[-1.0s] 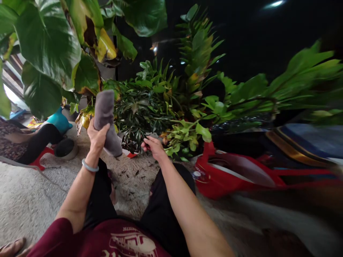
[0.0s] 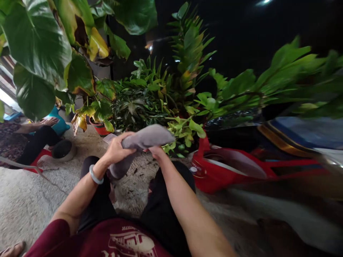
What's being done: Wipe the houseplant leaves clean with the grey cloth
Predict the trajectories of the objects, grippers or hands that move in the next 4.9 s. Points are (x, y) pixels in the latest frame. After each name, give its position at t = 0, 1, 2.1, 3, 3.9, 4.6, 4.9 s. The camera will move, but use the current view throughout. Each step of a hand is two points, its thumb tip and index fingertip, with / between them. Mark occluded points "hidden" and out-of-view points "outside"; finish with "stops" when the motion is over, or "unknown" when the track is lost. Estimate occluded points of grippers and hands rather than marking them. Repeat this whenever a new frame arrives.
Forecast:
grey cloth: (136, 143) (135, 148) (117, 151) (104, 115) (114, 151) (133, 118) (132, 149)
left hand: (134, 149)/(135, 135) (132, 151)/(140, 140) (117, 150)/(116, 141) (105, 122)/(98, 112) (114, 146)/(110, 140) (131, 124)/(133, 109) (128, 150)/(135, 139)

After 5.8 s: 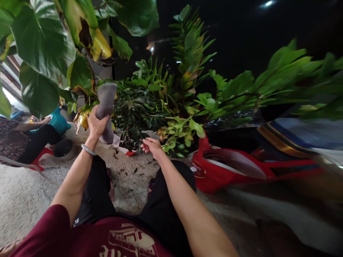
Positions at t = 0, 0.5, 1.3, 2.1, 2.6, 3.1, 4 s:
grey cloth: (106, 112) (103, 119) (116, 151) (125, 137) (135, 140) (132, 146) (109, 118)
left hand: (107, 119)/(102, 107) (104, 124)/(97, 114) (118, 149)/(116, 142) (123, 139)/(120, 129) (134, 139)/(139, 130) (130, 147)/(137, 138) (110, 127)/(104, 117)

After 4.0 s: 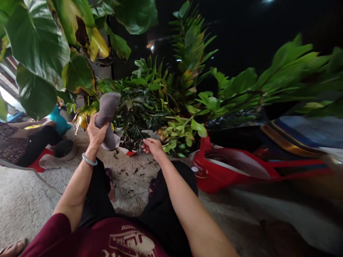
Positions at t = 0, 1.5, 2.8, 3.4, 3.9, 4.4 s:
grey cloth: (108, 119) (114, 154) (131, 113) (131, 106) (124, 145) (134, 145)
left hand: (108, 127)/(102, 118) (113, 153)/(111, 145) (130, 124)/(125, 111) (129, 117)/(126, 102) (126, 145)/(123, 135) (132, 156)/(130, 135)
right hand: (141, 140)/(141, 143) (144, 138)/(143, 142) (142, 141)/(142, 144) (142, 142)/(142, 144) (142, 142)/(142, 145) (127, 154)/(135, 139)

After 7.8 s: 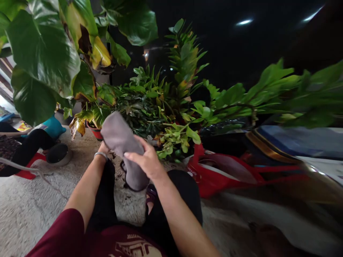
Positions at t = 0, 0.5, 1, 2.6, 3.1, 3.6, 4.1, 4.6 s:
grey cloth: (127, 150) (139, 152) (140, 169) (119, 156) (131, 154) (140, 151) (138, 178) (139, 171)
right hand: (125, 153)/(128, 137) (138, 151)/(145, 138) (140, 161)/(142, 152) (115, 152)/(116, 139) (128, 154)/(132, 139) (138, 151)/(145, 138) (140, 162)/(142, 156) (140, 156)/(142, 153)

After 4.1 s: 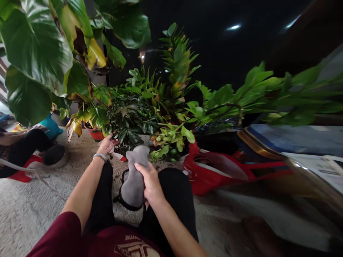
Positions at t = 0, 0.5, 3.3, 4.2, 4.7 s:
grey cloth: (135, 176) (135, 170) (135, 130) (134, 168) (134, 171)
left hand: (114, 133)/(114, 131) (113, 134)/(114, 131) (115, 134)/(116, 132) (119, 138)/(118, 135) (118, 138)/(118, 136)
right hand: (136, 160)/(139, 155) (136, 155)/(139, 152) (134, 134)/(140, 122) (135, 162)/(138, 150) (134, 160)/(137, 152)

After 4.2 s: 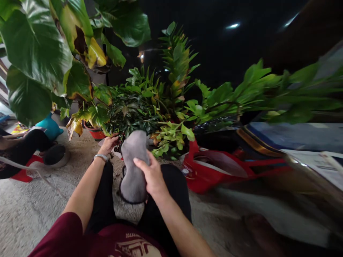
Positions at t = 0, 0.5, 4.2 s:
grey cloth: (135, 166) (135, 170) (127, 163)
left hand: (119, 138)/(119, 135) (118, 138)/(118, 135) (114, 135)/(112, 138)
right hand: (136, 161)/(139, 149) (134, 159)/(137, 151) (125, 153)/(126, 149)

